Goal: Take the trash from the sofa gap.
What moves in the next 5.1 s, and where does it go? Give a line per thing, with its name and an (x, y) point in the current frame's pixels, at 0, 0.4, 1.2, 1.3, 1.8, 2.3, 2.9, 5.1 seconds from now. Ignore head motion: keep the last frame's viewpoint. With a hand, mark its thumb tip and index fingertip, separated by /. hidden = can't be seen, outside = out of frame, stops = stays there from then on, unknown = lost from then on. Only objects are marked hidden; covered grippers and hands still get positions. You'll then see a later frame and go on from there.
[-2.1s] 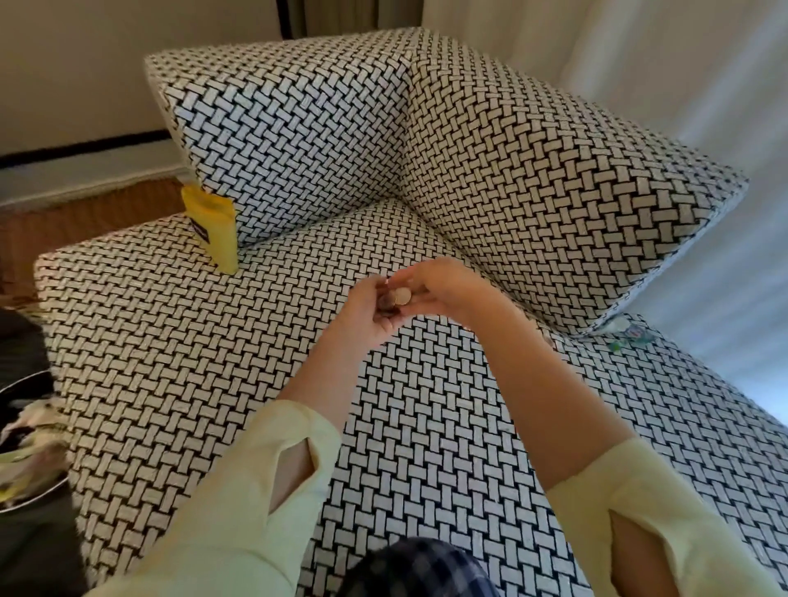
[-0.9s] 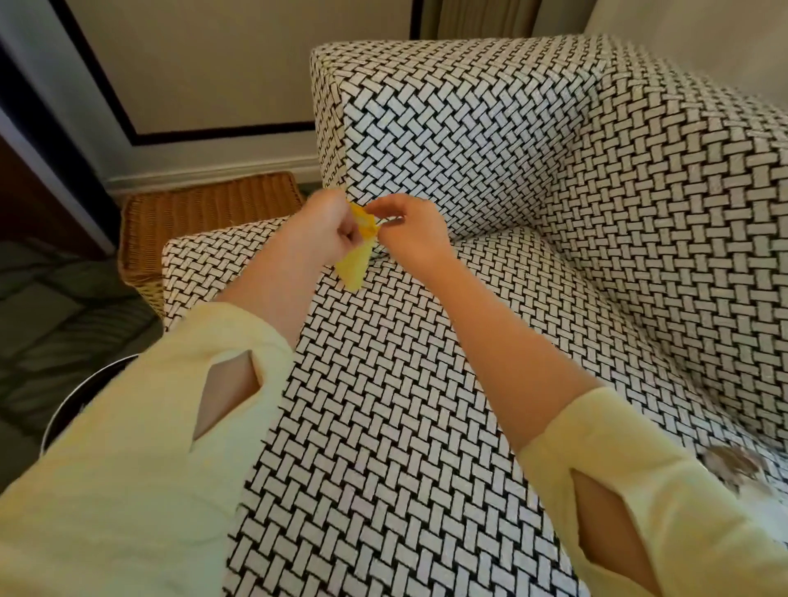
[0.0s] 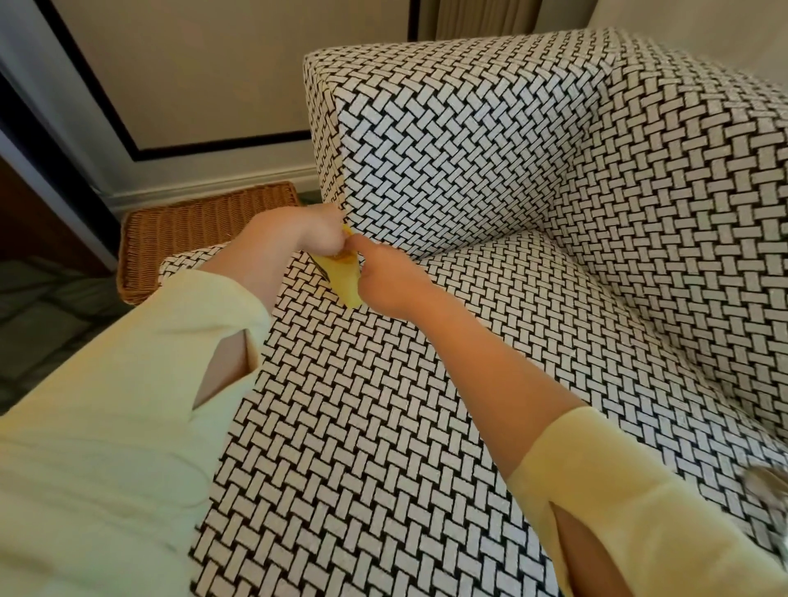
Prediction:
yellow zip pouch with black label: (341, 271) (346, 265) (358, 276) stops
crumpled white and brown paper: (771, 490) (771, 490) (771, 490) (771, 490) outside outside outside outside
left hand: (333, 243)/(332, 256) (323, 228)/(362, 218) (611, 432)/(615, 389) (645, 464)/(649, 412) (774, 494)/(755, 452) outside outside outside
right hand: (369, 275)/(339, 231) (375, 280)/(355, 228) (634, 441)/(611, 405) (686, 462)/(682, 404) (755, 496)/(787, 453) outside outside outside

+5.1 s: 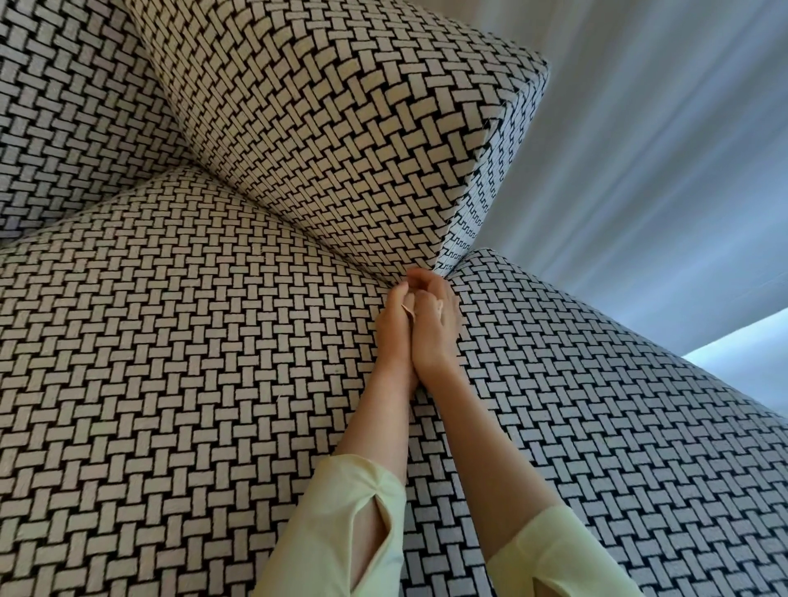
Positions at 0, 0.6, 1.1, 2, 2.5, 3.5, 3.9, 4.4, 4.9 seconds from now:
crumpled white and brown paper: (409, 305) (384, 303) (379, 298) (320, 305) (314, 310) (321, 307) (321, 303) (332, 302) (315, 319)
clear and green plastic wrapper: hidden hidden (392, 333) (362, 341) (345, 345) (349, 340) (351, 338) (366, 317) hidden
small white paper scrap: hidden hidden hidden hidden hidden hidden hidden (364, 302) (327, 302)
left hand: (413, 279)/(429, 284) (383, 280)/(383, 293) (375, 271)/(379, 283) (319, 276)/(318, 288) (315, 278)/(313, 290) (320, 282)/(320, 291) (318, 280)/(320, 290) (315, 265)/(332, 280) (282, 272)/(311, 292)
right hand: (421, 292)/(401, 273) (408, 289)/(429, 263) (428, 283)/(433, 264) (370, 311)/(369, 270) (372, 298)/(373, 293) (384, 290)/(365, 267) (388, 290)/(360, 261) (367, 308)/(379, 275) (326, 302)/(328, 284)

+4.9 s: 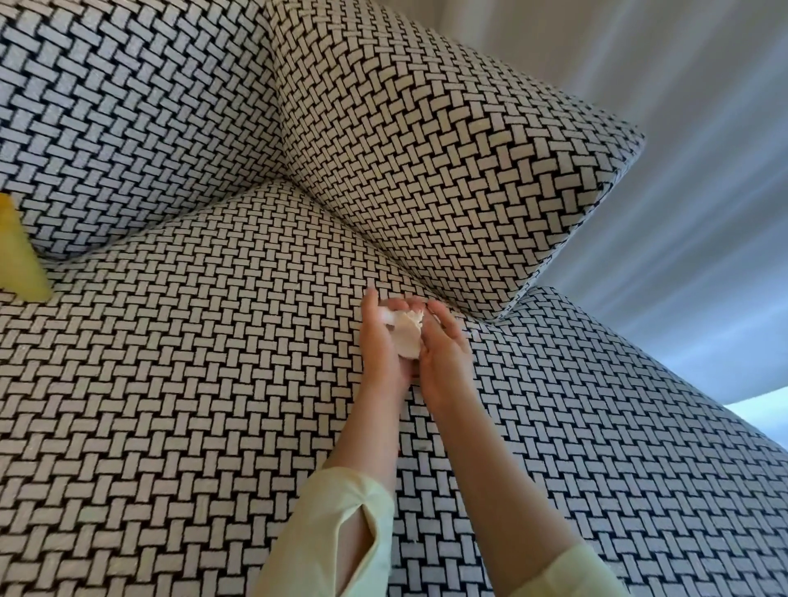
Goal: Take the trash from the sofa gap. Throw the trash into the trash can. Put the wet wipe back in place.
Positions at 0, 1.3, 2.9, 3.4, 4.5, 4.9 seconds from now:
yellow zip pouch with black label: (17, 255) (17, 255) (17, 255) (17, 255) outside outside
crumpled white and brown paper: (405, 332) outside outside stops
small white paper scrap: (417, 319) outside hidden hidden hidden hidden
left hand: (379, 287)/(406, 308) outside outside outside outside outside
right hand: (415, 318)/(420, 302) outside outside outside outside outside

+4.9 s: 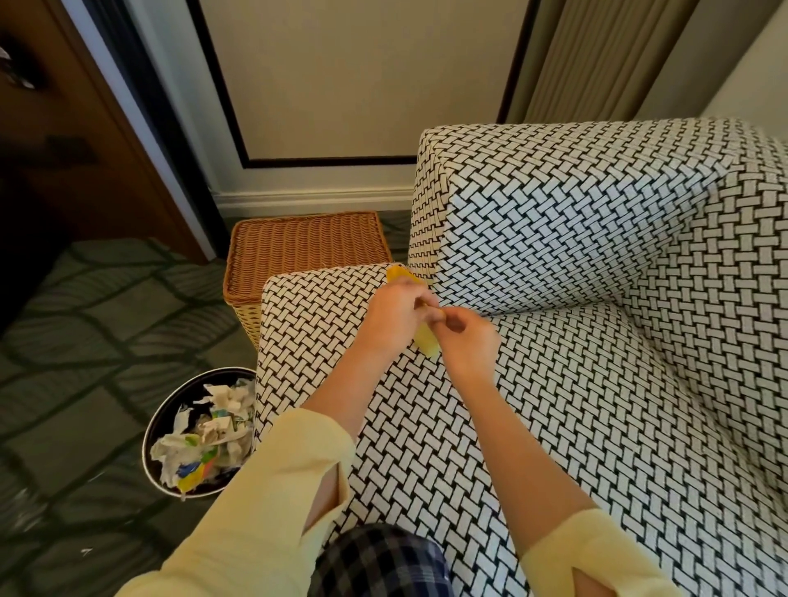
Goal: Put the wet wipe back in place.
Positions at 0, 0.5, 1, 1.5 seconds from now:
yellow zip pouch with black label: (419, 318) (400, 301) (345, 261) (319, 244)
left hand: (442, 310)/(437, 305) (362, 261)/(357, 257) (327, 243)/(330, 241) (303, 233)/(304, 228)
right hand: (431, 311)/(432, 317) (426, 297)/(422, 292) (371, 250)/(367, 243) (326, 246)/(342, 231)

